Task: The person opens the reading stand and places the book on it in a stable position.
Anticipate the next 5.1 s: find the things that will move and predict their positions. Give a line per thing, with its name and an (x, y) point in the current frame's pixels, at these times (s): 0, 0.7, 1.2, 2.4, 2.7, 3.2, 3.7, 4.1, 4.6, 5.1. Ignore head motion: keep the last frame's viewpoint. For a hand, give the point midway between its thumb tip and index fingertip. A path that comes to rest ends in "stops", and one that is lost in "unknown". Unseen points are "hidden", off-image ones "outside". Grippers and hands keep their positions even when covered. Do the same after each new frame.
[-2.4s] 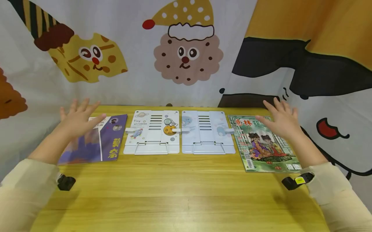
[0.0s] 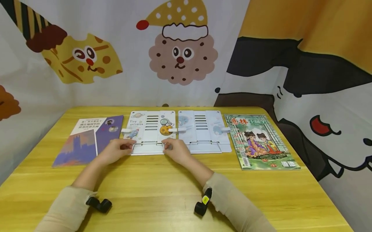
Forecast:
left hand: (134, 147) (135, 147) (135, 148) (127, 113) (130, 117) (131, 121) (129, 117) (125, 111) (120, 109) (120, 106)
right hand: (163, 146) (162, 146) (162, 147) (176, 116) (174, 118) (173, 120) (173, 117) (173, 111) (175, 110) (174, 115)

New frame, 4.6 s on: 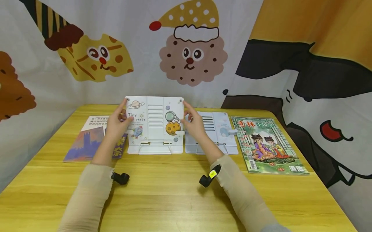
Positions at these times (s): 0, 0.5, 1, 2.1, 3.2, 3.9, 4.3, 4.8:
white space-print reading stand: (155, 124) (154, 126) (149, 127) (140, 129) (142, 131) stops
left hand: (130, 108) (129, 105) (129, 98) (135, 100) (140, 103) (142, 103) unknown
right hand: (183, 110) (182, 115) (173, 123) (138, 136) (168, 143) (168, 146) (169, 145) (170, 143)

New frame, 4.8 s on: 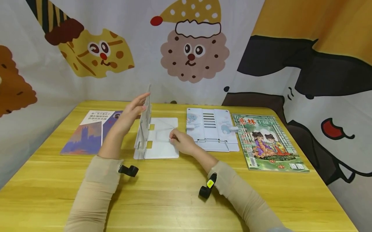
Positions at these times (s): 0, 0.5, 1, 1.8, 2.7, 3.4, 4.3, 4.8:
white space-print reading stand: (145, 127) (151, 128) (155, 128) (156, 127) (154, 128) (154, 129) (153, 127) (153, 123)
left hand: (148, 99) (162, 102) (171, 105) (168, 93) (169, 91) (157, 94) (140, 97) (135, 96)
right hand: (171, 140) (171, 140) (171, 139) (172, 133) (160, 129) (174, 127) (178, 113) (179, 103)

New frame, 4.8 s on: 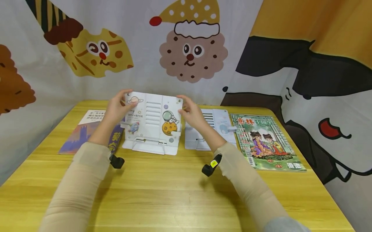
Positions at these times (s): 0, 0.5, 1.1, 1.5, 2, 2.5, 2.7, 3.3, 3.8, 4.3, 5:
left hand: (134, 96) (135, 93) (134, 94) (123, 100) (96, 99) (75, 109) (73, 114) (73, 124) (75, 126) (74, 129) (68, 125)
right hand: (178, 103) (179, 96) (180, 97) (178, 106) (153, 123) (133, 137) (127, 140) (119, 144) (114, 146) stops

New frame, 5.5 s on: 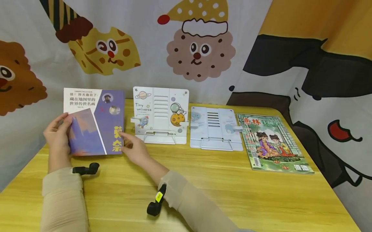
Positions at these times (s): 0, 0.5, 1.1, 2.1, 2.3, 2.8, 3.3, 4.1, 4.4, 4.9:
purple and white book: (95, 122) (94, 110) (114, 96) (154, 84) (158, 81) (161, 83) (160, 94) (159, 109) stops
left hand: (68, 115) (63, 104) (84, 91) (130, 82) (135, 77) (140, 80) (140, 88) (138, 99) (138, 100) (142, 100)
right hand: (119, 141) (121, 132) (144, 110) (181, 94) (184, 89) (185, 90) (184, 99) (181, 108) (184, 106) (202, 109)

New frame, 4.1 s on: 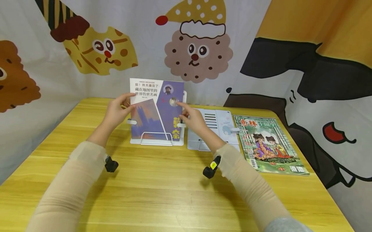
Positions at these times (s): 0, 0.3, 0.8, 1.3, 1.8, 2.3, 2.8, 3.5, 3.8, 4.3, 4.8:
left hand: (135, 100) (135, 100) (140, 101) (176, 116) (201, 128) (203, 140) (202, 143) (203, 144) (204, 144) (205, 146) (207, 130)
right hand: (178, 109) (181, 108) (200, 111) (219, 122) (227, 133) (229, 145) (228, 145) (228, 145) (228, 146) (230, 147) (237, 129)

